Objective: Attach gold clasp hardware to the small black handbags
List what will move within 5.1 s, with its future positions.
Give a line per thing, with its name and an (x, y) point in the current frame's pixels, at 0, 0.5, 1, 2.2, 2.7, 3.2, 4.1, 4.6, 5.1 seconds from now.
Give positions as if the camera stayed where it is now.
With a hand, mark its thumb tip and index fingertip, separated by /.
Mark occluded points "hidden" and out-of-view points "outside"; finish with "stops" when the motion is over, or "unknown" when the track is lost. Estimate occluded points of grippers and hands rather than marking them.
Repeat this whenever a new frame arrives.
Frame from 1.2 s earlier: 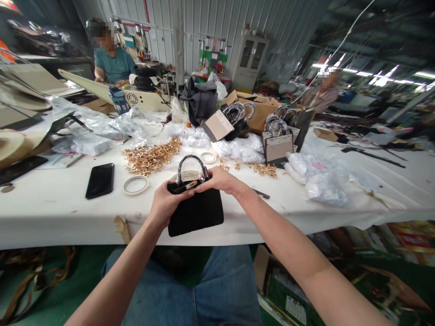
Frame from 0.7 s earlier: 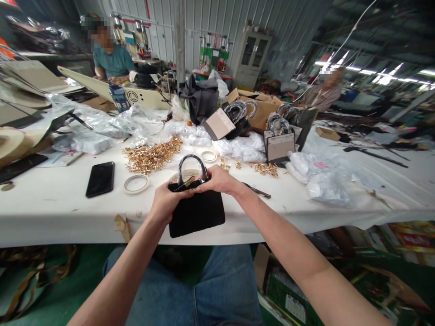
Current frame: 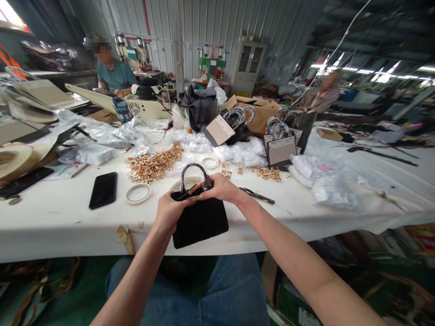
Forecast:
small black handbag panel with handle and beige backing: (200, 217) (199, 216) (195, 217) (192, 216) (194, 215) (195, 216) (192, 216) (185, 226) (191, 230)
small gold clasp fitting: hidden hidden hidden hidden hidden hidden (203, 193) (178, 203) (179, 204)
left hand: (199, 199)/(190, 192) (183, 187)/(182, 191) (177, 190)/(183, 194) (175, 195)/(177, 195) (174, 201)/(181, 199) (174, 199)/(180, 199) (170, 199)/(172, 203) (169, 202)/(172, 208) (172, 205)/(176, 206)
right hand: (199, 199)/(196, 189) (201, 197)/(207, 175) (203, 197)/(209, 185) (260, 177)/(253, 175) (269, 179)/(262, 177) (264, 181)/(257, 181) (205, 197)/(207, 192) (177, 205)/(176, 202) (178, 209)/(178, 208)

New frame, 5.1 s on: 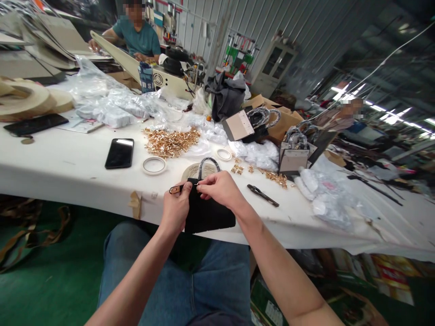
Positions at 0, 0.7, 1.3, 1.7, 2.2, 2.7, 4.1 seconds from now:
small black handbag panel with handle and beige backing: (207, 209) (208, 208) (208, 195) (206, 208) (204, 211) (207, 210) (215, 211)
small gold clasp fitting: hidden hidden hidden hidden (262, 169) (257, 175) (231, 194)
left hand: (195, 182)/(196, 185) (193, 180)/(195, 180) (197, 178)/(193, 183) (193, 187)/(188, 184) (199, 190)/(193, 185) (202, 190)/(193, 188) (211, 191)/(204, 189)
right hand: (197, 188)/(196, 187) (198, 188)/(197, 190) (196, 191)/(188, 186) (267, 168)/(263, 170) (264, 172)/(261, 170) (257, 178)/(256, 177) (233, 196)/(233, 198)

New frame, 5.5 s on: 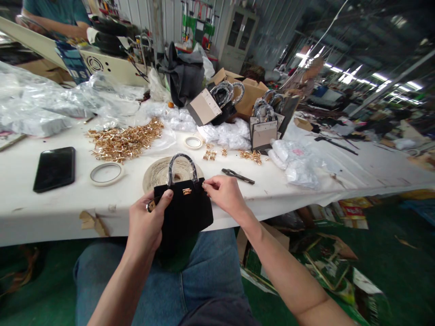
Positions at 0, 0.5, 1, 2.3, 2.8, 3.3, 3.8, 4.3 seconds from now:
small black handbag panel with handle and beige backing: (186, 211) (187, 211) (186, 214) (189, 217) (193, 214) (195, 221) (197, 222) (193, 224)
small gold clasp fitting: (203, 185) (204, 185) (207, 189) (204, 189) (209, 191) (213, 192) hidden hidden
left hand: (174, 190)/(169, 188) (180, 186)/(175, 185) (185, 185)/(179, 185) (187, 189)/(179, 187) (179, 195)/(171, 188) (182, 198)/(178, 191) (183, 201)/(180, 196) (177, 211)/(173, 201)
right hand: (204, 185)/(201, 187) (206, 185)/(203, 187) (205, 192)/(206, 190) (205, 192)/(202, 193) (210, 196)/(240, 173) (215, 191)/(208, 188) (213, 192)/(212, 195) (209, 194)/(206, 193)

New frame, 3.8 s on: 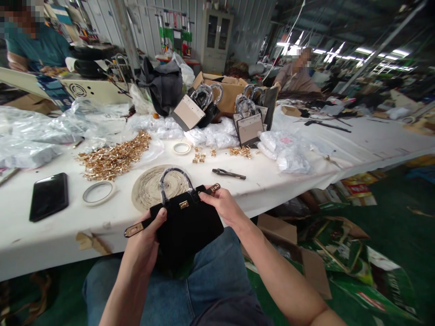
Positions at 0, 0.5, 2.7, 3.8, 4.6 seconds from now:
small black handbag panel with handle and beige backing: (187, 225) (184, 228) (200, 257) (167, 196) (170, 197)
left hand: (170, 208)/(169, 203) (166, 218)/(164, 209) unknown
right hand: (199, 194)/(201, 197) (196, 197)/(194, 196) (226, 211)/(220, 202) (176, 172)/(177, 175) (176, 175)/(178, 163)

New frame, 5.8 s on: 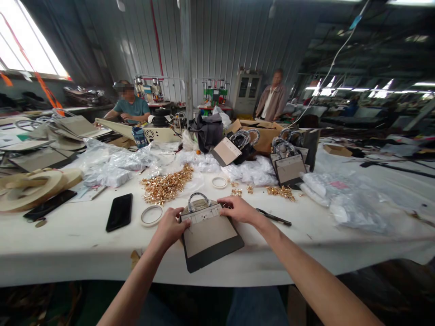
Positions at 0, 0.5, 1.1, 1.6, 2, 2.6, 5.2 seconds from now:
small black handbag panel with handle and beige backing: (210, 235) (209, 236) (210, 237) (210, 236) (206, 237) (211, 237) (205, 216)
left hand: (188, 220)/(184, 210) (190, 218)/(184, 209) (190, 218)/(186, 209) (192, 217)/(189, 209) (191, 216)/(186, 209) (190, 216)/(194, 219) (190, 227)/(195, 220)
right hand: (220, 213)/(215, 203) (221, 212)/(215, 202) (221, 211)/(217, 201) (222, 209)/(213, 201) (221, 208)/(213, 201) (223, 208)/(213, 202) (157, 161)/(160, 162)

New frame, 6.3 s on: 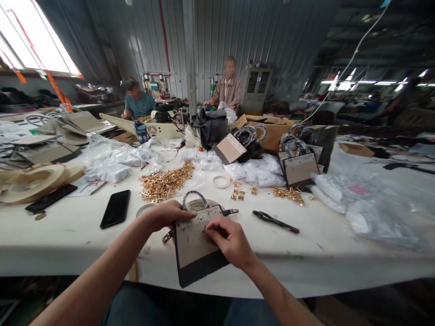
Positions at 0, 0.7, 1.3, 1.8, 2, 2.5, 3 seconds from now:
small metal backing plate: (206, 229) (202, 234) (200, 220) (200, 220) (200, 222) stops
left hand: (201, 217)/(187, 221) (194, 227)/(198, 222) (195, 229)/(196, 223) stops
right hand: (208, 231)/(207, 232) (205, 234)/(204, 235) (205, 218)/(200, 220) (205, 218)/(199, 220) (205, 218)/(198, 221) (212, 226)/(197, 223) (212, 228)/(199, 225)

